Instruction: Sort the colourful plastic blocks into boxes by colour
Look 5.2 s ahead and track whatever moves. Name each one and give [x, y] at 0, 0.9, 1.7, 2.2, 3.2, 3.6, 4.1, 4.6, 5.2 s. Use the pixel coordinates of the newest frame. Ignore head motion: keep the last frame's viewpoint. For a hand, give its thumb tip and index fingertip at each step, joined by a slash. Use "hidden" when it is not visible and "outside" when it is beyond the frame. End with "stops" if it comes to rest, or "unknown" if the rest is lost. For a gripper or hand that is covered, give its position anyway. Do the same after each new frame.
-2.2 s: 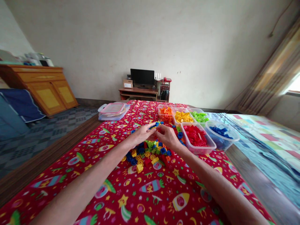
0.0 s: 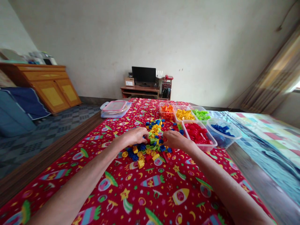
handful of red blocks: hidden hidden [139, 126] [142, 129] [147, 128] [153, 130] [191, 117] hidden hidden
left hand: [146, 141]/[146, 141] [151, 164]/[153, 163] [143, 121]/[144, 123] [143, 123]/[145, 123] [148, 129]/[151, 123] [156, 123]/[163, 123] [167, 144]/[173, 140] [164, 164]/[169, 166] [157, 137]/[160, 136]
right hand: [165, 143]/[164, 141] [166, 142]/[164, 140] [169, 126]/[168, 130] [165, 125]/[162, 124] [168, 135]/[164, 129] [153, 133]/[151, 132] [188, 117]/[187, 120] [191, 115]/[188, 116] [170, 137]/[168, 140]

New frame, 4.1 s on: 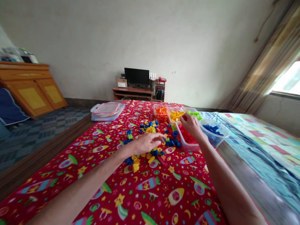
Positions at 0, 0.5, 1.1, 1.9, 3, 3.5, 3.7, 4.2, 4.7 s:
long red block: [161, 161] hidden hidden [146, 134] hidden hidden hidden hidden hidden
left hand: [162, 145]/[168, 141] [159, 166]/[165, 168] [152, 139]/[155, 138] [147, 137]/[150, 135] [153, 131]/[154, 129] [148, 132]/[151, 131] [145, 130]/[149, 127] [134, 129]/[135, 125] [135, 130]/[136, 127]
right hand: [181, 118]/[181, 121] [185, 116]/[181, 118] [165, 138]/[163, 141] [158, 144]/[156, 145] [165, 130]/[161, 128] [165, 129]/[163, 127] [165, 129]/[164, 128] [164, 128]/[166, 130] [172, 123]/[175, 124]

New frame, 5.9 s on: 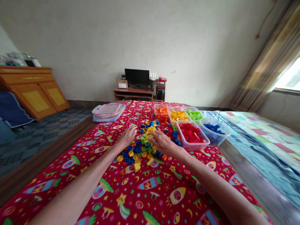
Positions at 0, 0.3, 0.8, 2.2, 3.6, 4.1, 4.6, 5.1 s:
left hand: [136, 130]/[138, 128] [136, 130]/[138, 129] [136, 131]/[139, 131] [145, 140]/[147, 135] [152, 132]/[151, 127] [154, 130]/[153, 130] [155, 129]/[154, 127] [158, 132]/[154, 124]
right hand: [151, 141]/[149, 136] [161, 135]/[164, 133] [157, 134]/[158, 129] [164, 133]/[161, 129] [153, 136]/[155, 135] [155, 134]/[158, 135] [152, 136]/[154, 132] [155, 138]/[152, 136]

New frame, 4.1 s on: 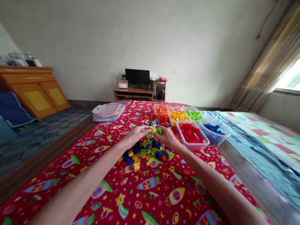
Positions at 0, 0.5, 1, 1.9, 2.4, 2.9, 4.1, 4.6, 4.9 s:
left hand: [153, 130]/[153, 130] [154, 129]/[153, 127] [158, 132]/[153, 124] [144, 125]/[144, 124] [143, 129]/[145, 128] [144, 145]/[147, 143] [144, 134]/[145, 132] [145, 136]/[144, 135] [141, 151]/[144, 150]
right hand: [155, 134]/[158, 135] [152, 136]/[154, 132] [154, 138]/[151, 136] [193, 104]/[193, 103] [173, 120]/[170, 123] [158, 144]/[154, 146] [157, 138]/[151, 135] [155, 146]/[149, 148] [157, 141]/[154, 143]

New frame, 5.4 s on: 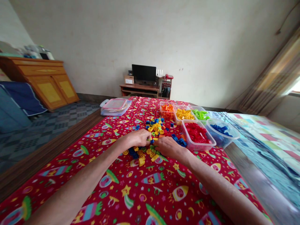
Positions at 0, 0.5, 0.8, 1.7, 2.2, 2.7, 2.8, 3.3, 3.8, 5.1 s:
handful of green blocks: [149, 139] [148, 133] [157, 131] [163, 133] [198, 113] hidden hidden hidden hidden hidden
left hand: [149, 143]/[148, 143] [150, 135]/[150, 135] [158, 129]/[159, 128] [144, 122]/[146, 116] [141, 125]/[142, 123] [141, 125]/[142, 125] [141, 125]/[142, 125] [140, 126]/[143, 128] [140, 126]/[144, 128] [146, 125]/[147, 120]
right hand: [156, 147]/[157, 148] [157, 142]/[155, 143] [159, 129]/[158, 132] [158, 130]/[160, 132] [191, 109]/[195, 110] [202, 97]/[204, 100] [201, 99]/[202, 100] [172, 126]/[169, 125] [170, 157]/[171, 141] [168, 122]/[163, 120]

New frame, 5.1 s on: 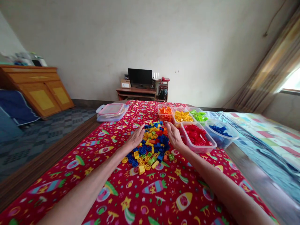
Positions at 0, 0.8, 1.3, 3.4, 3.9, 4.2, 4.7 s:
handful of orange blocks: [160, 133] [164, 132] [161, 131] hidden [164, 141] [165, 140] [168, 131]
left hand: [144, 130]/[145, 125] [155, 142]/[155, 141] [155, 130]/[153, 133] [154, 137]/[153, 137] [158, 134]/[159, 133] [149, 128]/[150, 130] [137, 132]/[139, 132]

